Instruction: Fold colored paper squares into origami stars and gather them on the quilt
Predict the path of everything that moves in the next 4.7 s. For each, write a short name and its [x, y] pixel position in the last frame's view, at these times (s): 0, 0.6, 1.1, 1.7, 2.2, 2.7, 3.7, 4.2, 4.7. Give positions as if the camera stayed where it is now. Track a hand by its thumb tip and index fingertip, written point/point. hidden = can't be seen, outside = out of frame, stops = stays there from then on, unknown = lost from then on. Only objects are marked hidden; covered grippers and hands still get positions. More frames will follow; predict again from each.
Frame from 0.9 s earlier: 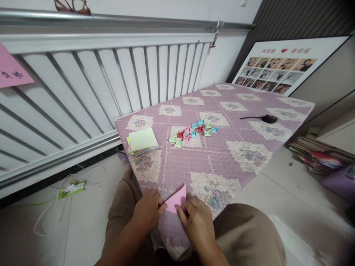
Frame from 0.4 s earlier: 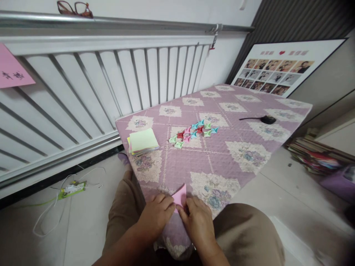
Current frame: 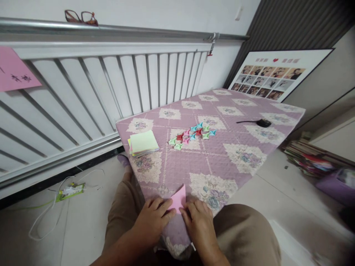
pink folded paper square: [178, 200] [176, 202] [177, 201] [177, 202] [179, 211] [171, 218] [170, 223] [172, 223] [176, 218]
left hand: [169, 223]/[176, 211] [153, 217]/[163, 207] [150, 219]/[162, 208] [150, 220]/[161, 208] [171, 223]/[173, 217] [166, 221]/[167, 223] [163, 224]/[171, 211] [168, 218]/[173, 199] [169, 205]/[177, 197]
right hand: [183, 208]/[183, 207] [188, 220]/[182, 212] [182, 207]/[188, 198] [183, 209]/[183, 207] [178, 219]/[175, 209] [185, 225]/[178, 215] [176, 221]/[173, 225] [176, 215]/[173, 211] [180, 207]/[178, 203]

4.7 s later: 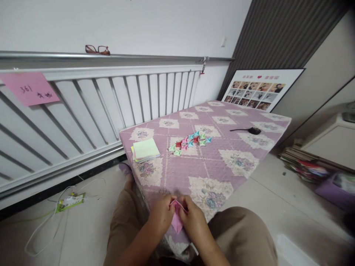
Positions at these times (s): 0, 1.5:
left hand: [170, 205]/[178, 198] [173, 217]/[178, 207]
right hand: [181, 206]/[178, 203] [189, 215]/[179, 206]

